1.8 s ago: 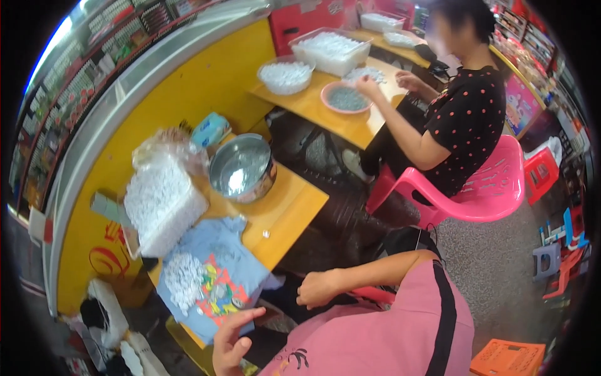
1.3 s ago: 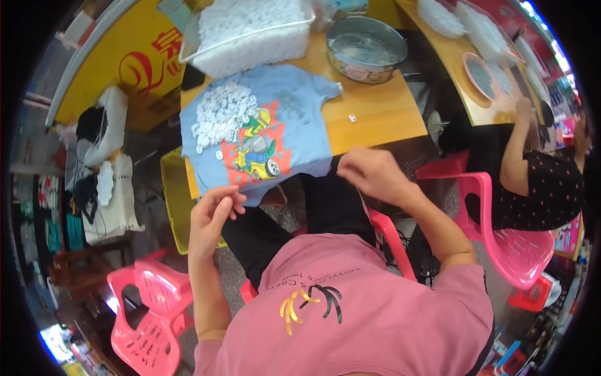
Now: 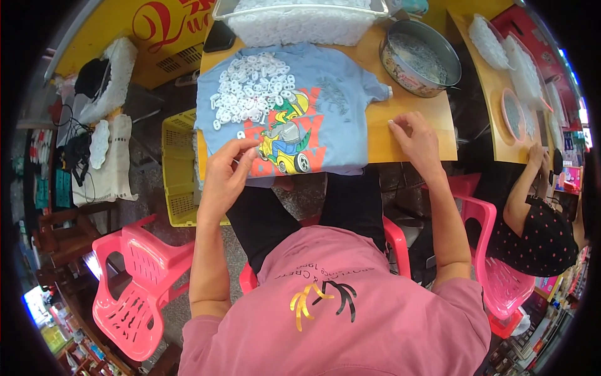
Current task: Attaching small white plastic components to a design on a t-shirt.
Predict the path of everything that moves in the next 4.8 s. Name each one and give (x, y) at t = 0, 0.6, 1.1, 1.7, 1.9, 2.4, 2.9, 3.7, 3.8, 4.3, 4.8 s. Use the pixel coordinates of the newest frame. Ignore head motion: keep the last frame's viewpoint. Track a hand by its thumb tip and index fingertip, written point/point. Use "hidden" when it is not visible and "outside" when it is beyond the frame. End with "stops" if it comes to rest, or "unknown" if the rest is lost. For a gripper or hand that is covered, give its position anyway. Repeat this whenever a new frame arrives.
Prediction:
white oval plastic piece: (391, 122) (350, 140) (311, 154) (271, 156) (288, 158) (299, 157) (293, 155) (293, 154) (293, 154) (291, 145) (293, 137)
left hand: (255, 151)/(257, 144) (347, 144)/(344, 140) (310, 161)/(310, 159) (267, 156)/(269, 154) (283, 160)/(284, 156) (293, 161)/(295, 158) (288, 158)/(289, 156) (288, 157)/(290, 156) (289, 157)/(290, 156) (284, 147)/(288, 147) (287, 138)/(289, 138)
right hand: (393, 124)/(399, 122) (355, 147)/(354, 148) (333, 150)/(334, 149) (336, 100)/(337, 94) (322, 100)/(323, 98) (317, 103)/(321, 101) (324, 86)/(328, 83) (313, 101)/(316, 98) (313, 99)/(315, 97) (316, 100)/(319, 99) (313, 99)/(315, 95)

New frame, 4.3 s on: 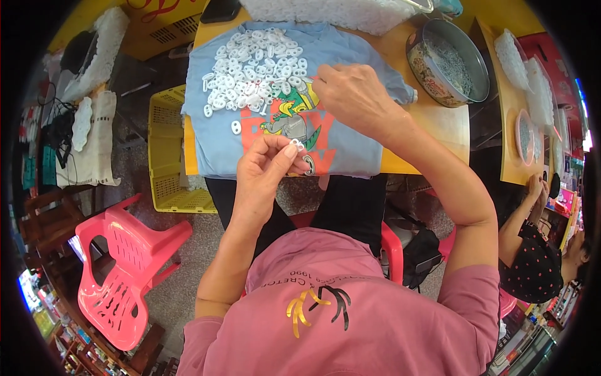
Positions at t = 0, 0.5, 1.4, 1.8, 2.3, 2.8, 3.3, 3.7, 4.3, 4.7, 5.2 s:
white oval plastic piece: (297, 145) (300, 135) (323, 122) (327, 124) (326, 124) (326, 123) (327, 115) (326, 114) (329, 116) (331, 116) (334, 122)
small metal wire clip: hidden hidden (331, 118) (332, 127) (331, 128) (331, 124) (331, 120) (331, 118) (335, 118) (336, 117) (344, 123)
left hand: (289, 147)/(292, 147) (294, 137)/(295, 136) (319, 124)/(319, 122) (324, 127)/(322, 125) (321, 127)/(320, 125) (324, 128)/(321, 126) (326, 119)/(325, 120) (322, 116)/(321, 116) (328, 122)/(328, 117) (329, 121)/(327, 119) (334, 126)/(328, 127)
right hand: (330, 92)/(333, 91) (326, 90)/(329, 86) (343, 112)/(332, 110) (342, 117)/(331, 116) (341, 118)/(332, 118) (340, 122)/(332, 120) (341, 116)/(334, 113) (344, 125)/(336, 117) (343, 125)/(337, 123) (344, 124)/(338, 122) (360, 125)/(360, 118)

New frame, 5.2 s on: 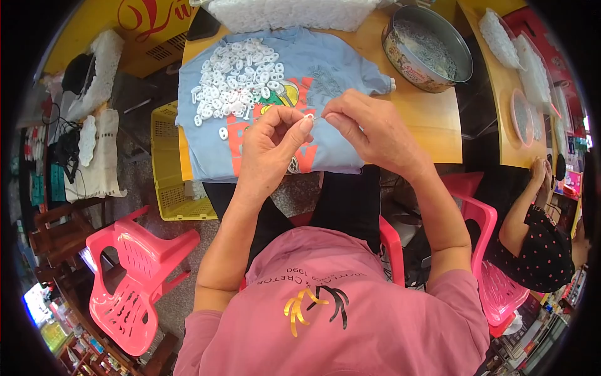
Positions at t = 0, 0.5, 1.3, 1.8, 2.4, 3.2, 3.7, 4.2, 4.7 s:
white oval plastic piece: (309, 118) (314, 122) (318, 123) (319, 122) (320, 120) (292, 133) (229, 167) (256, 146) (288, 133)
small metal wire clip: (318, 118) (321, 123) (323, 124) (324, 124) (324, 122) (297, 132) stops
white oval plastic piece: hidden hidden hidden hidden hidden hidden (267, 92) (280, 88) (301, 109)
left hand: (308, 121)/(305, 123) (313, 127)/(308, 129) (317, 128)/(310, 130) (319, 126)/(313, 130) (318, 124)/(314, 128) (288, 138)/(290, 139) (224, 169)/(229, 169) (251, 149)/(254, 149) (284, 137)/(284, 133)
right hand: (334, 117)/(333, 111) (335, 124)/(337, 118) (334, 128)/(336, 125) (334, 129)/(337, 124) (333, 127)/(336, 122) (321, 128)/(319, 120) (276, 95)/(273, 88) (291, 87)/(287, 89) (314, 109)/(305, 106)

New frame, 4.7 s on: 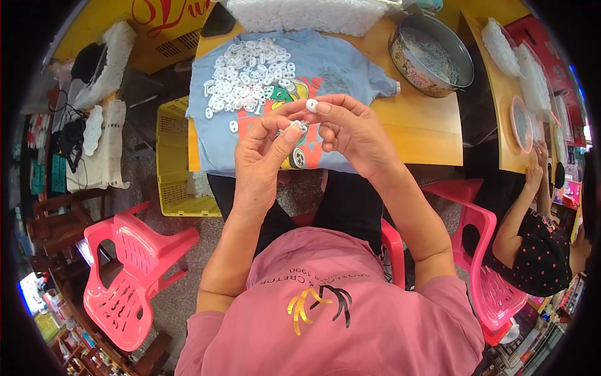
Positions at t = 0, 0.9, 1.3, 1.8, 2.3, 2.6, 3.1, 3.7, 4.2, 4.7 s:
white oval plastic piece: (300, 125) (298, 125) (306, 118) (306, 116) (312, 121) stops
small metal wire clip: (305, 124) (305, 124) (310, 122) (315, 120) stops
white oval plastic piece: (312, 105) (319, 116) (324, 108) (323, 114) (329, 110) (327, 112) (325, 113) stops
left hand: (296, 129)/(296, 126) (295, 131)/(296, 128) (301, 120)/(305, 120) (299, 118)/(303, 115) (308, 123)/(308, 121) stops
right hand: (324, 105)/(315, 103) (327, 118)/(317, 103) (324, 115)/(323, 101) (323, 121)/(324, 109) (340, 110)/(326, 102) (338, 110)/(324, 104) (335, 112)/(323, 105) (332, 115)/(322, 107) stops

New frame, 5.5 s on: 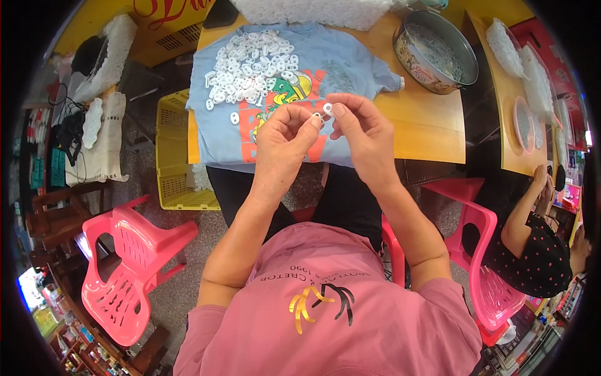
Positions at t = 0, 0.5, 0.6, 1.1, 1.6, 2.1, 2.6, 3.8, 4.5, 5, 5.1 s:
white oval plastic piece: (317, 118) (318, 114) (318, 113) (318, 114) (317, 114) (318, 111) (319, 114) (304, 129) (306, 131) (168, 141) hidden
white oval plastic piece: (329, 109) (333, 107) (331, 107) (330, 107) (329, 107) (326, 108) (324, 111) (306, 125) (307, 130) (168, 141) hidden
left hand: (317, 117)/(315, 120) (317, 116)/(315, 118) (317, 115)/(316, 118) (318, 116)/(316, 117) (316, 116)/(315, 118) (317, 114)/(314, 117) (317, 116)/(315, 121) (292, 136)/(311, 96) (291, 130)/(331, 119) (281, 140)/(302, 127) (272, 157)/(288, 151)
right hand: (338, 108)/(329, 97) (342, 105)/(328, 98) (342, 105)/(327, 98) (340, 104)/(325, 97) (336, 106)/(325, 98) (333, 111)/(326, 100) (332, 115)/(324, 101) (319, 124)/(302, 116) (316, 139)/(305, 128) (190, 142)/(181, 129) (222, 108)/(214, 98)

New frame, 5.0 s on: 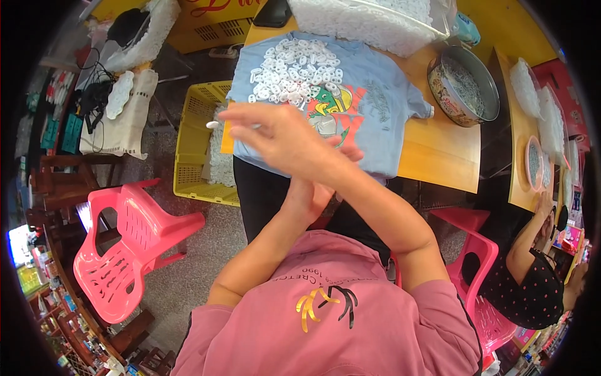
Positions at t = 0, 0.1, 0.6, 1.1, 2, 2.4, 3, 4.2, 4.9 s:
white oval plastic piece: hidden hidden hidden hidden hidden (335, 103) (342, 154) (329, 153) hidden
left hand: (319, 146)/(337, 137) (308, 160)/(324, 157) unknown
right hand: (235, 130)/(226, 116) (271, 105)/(263, 94) (409, 113)/(399, 106) (360, 108)/(355, 100) (326, 86)/(326, 82) (344, 107)/(342, 111) (352, 160)/(352, 157) (353, 105)/(356, 100) (371, 110)/(367, 103)

